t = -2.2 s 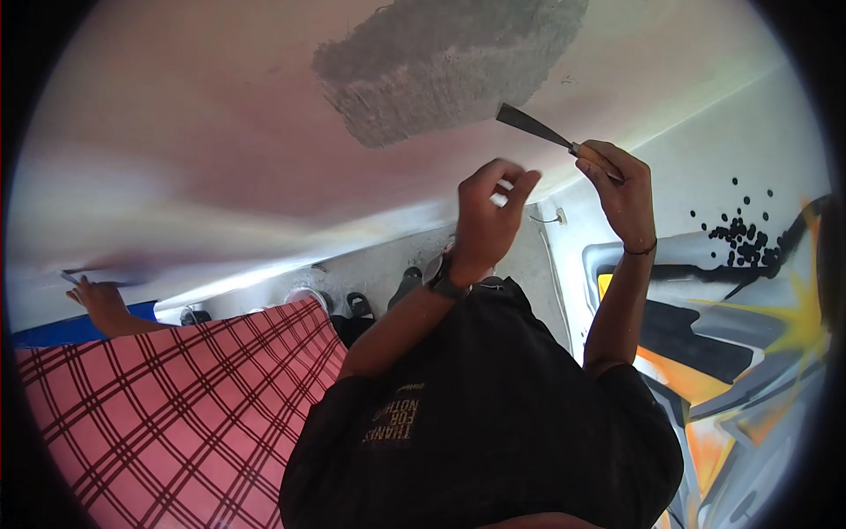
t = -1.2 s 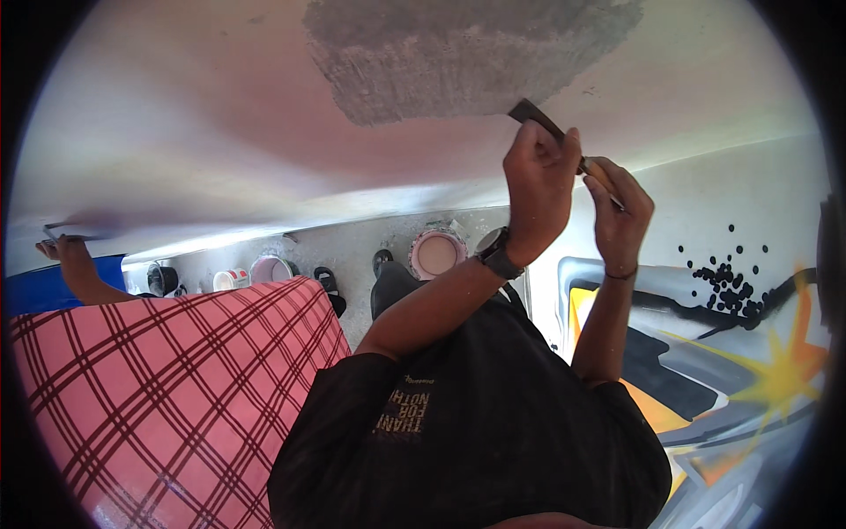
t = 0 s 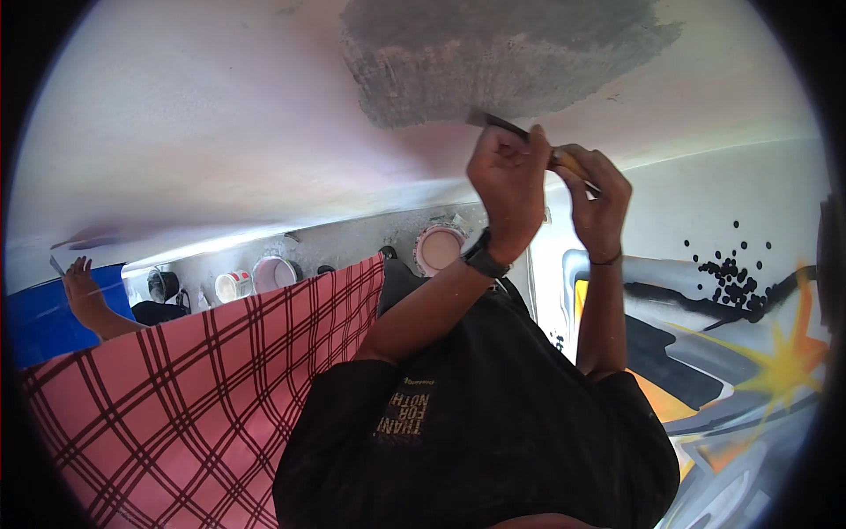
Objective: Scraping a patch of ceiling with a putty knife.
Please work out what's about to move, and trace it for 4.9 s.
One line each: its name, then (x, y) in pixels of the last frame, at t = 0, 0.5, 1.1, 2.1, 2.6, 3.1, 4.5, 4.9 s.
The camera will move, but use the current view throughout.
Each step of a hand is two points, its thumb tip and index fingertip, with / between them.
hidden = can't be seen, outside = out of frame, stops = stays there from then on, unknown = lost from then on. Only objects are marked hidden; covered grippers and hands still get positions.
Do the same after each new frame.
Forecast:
putty knife with wooden handle: (531, 140) (529, 144) (517, 140) (453, 180) (487, 166) (495, 159) stops
left hand: (541, 131)/(529, 152) (535, 133)/(522, 154) (525, 132)/(511, 153) (443, 152)/(461, 164) (470, 182)/(480, 191) (459, 202)/(463, 183) (479, 187)/(489, 157) (468, 183)/(479, 152)
right hand: (562, 168)/(567, 150) (556, 170)/(562, 151) (548, 167)/(553, 146) (479, 191)/(473, 173) (517, 127)/(489, 130) (495, 132)/(470, 142) (488, 142)/(475, 159) (491, 146)/(480, 147)

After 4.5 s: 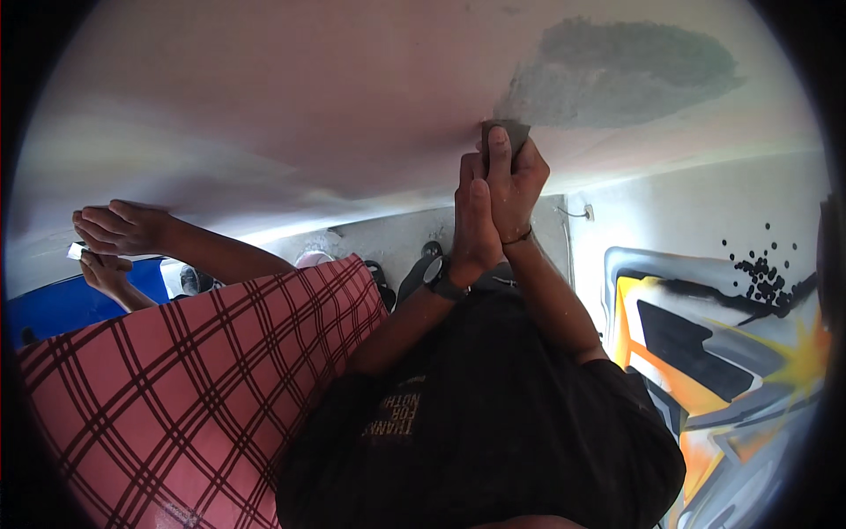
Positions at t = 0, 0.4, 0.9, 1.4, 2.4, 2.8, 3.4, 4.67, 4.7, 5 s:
putty knife with wooden handle: (502, 149) (505, 147) (508, 143) (511, 138) (505, 135) (502, 132) (497, 132) (500, 107) (503, 110) (501, 118)
left hand: (486, 175)/(502, 145) (478, 172)/(493, 142) (489, 144)/(502, 161) (492, 143)/(497, 164) (485, 130)/(497, 159) (478, 128)/(487, 160) (474, 125)/(481, 163) (470, 111)/(485, 155) stops
right hand: (499, 130)/(489, 148) (503, 134)/(493, 136) (505, 135)/(495, 132) (510, 134)/(500, 138) (505, 128)/(494, 146) (500, 124)/(489, 139) (498, 121)/(484, 133) (498, 109)/(485, 117) (499, 107)/(487, 116) (500, 112)/(487, 123)

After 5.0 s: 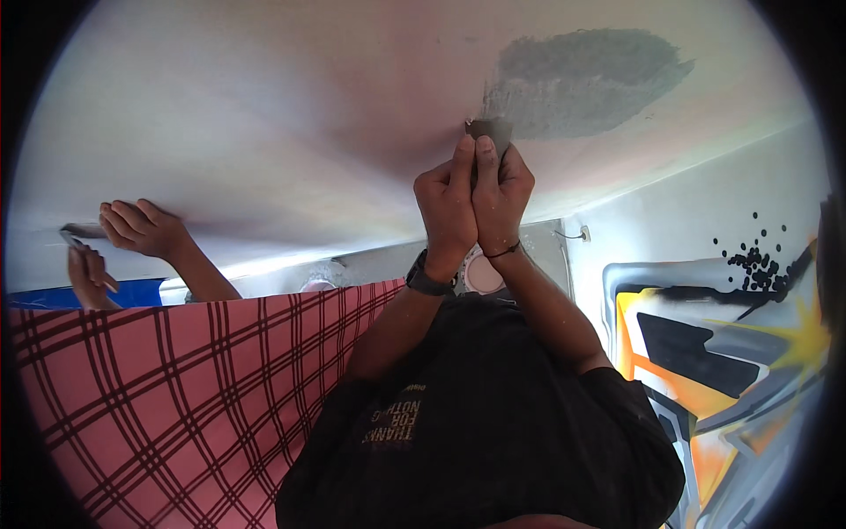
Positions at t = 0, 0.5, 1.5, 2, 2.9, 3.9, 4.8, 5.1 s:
putty knife with wooden handle: (488, 145) (495, 142) (525, 127) (529, 130) (504, 136) (484, 128) (493, 123) (491, 130)
left hand: (465, 142)/(475, 183) (471, 137)/(481, 174) (501, 121)/(508, 165) (505, 120)/(511, 162) (475, 127)/(486, 169) (458, 117)/(470, 157) stops
right hand: (487, 140)/(476, 151) (494, 133)/(484, 152) (523, 118)/(511, 132) (529, 119)/(516, 139) (500, 128)/(490, 143) (483, 117)/(473, 135) (487, 114)/(475, 132) (486, 122)/(474, 137)

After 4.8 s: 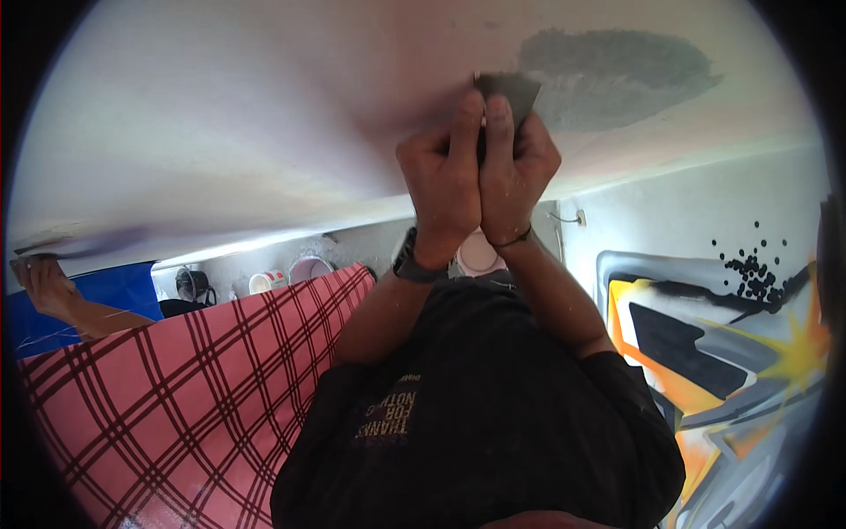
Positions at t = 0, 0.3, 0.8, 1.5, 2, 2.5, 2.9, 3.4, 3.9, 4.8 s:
putty knife with wooden handle: (501, 115) (498, 122) (498, 114) (498, 123) (499, 113) (508, 98) (515, 113) (528, 110) (532, 115) (526, 123)
left hand: (469, 106)/(478, 147) (467, 111)/(478, 151) (470, 104)/(479, 147) (472, 105)/(479, 151) (470, 94)/(479, 145) (482, 82)/(487, 135) (487, 90)/(495, 142) (500, 87)/(504, 143) (508, 90)/(508, 140) (499, 100)/(505, 145)
right hand: (496, 106)/(481, 123) (494, 114)/(479, 128) (498, 105)/(483, 123) (498, 109)/(486, 128) (501, 97)/(484, 111) (506, 89)/(491, 103) (515, 95)/(498, 112) (530, 93)/(509, 106) (536, 96)/(519, 120) (535, 103)/(516, 131)

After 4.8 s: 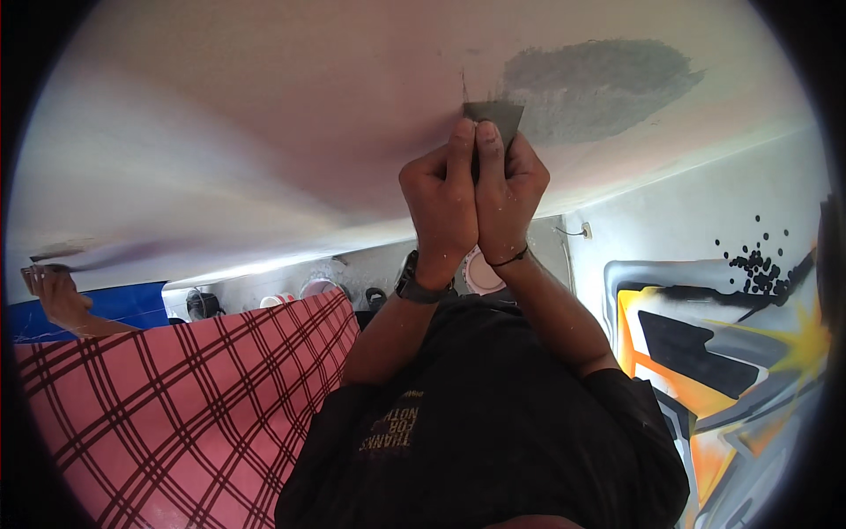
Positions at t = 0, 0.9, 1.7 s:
putty knife with wooden handle: (490, 136) (482, 143) (472, 156)
left hand: (459, 117)/(474, 160) (456, 127)/(467, 171) (449, 149)/(461, 179)
right hand: (494, 115)/(482, 145) (481, 129)/(471, 144) (470, 148)/(462, 159)

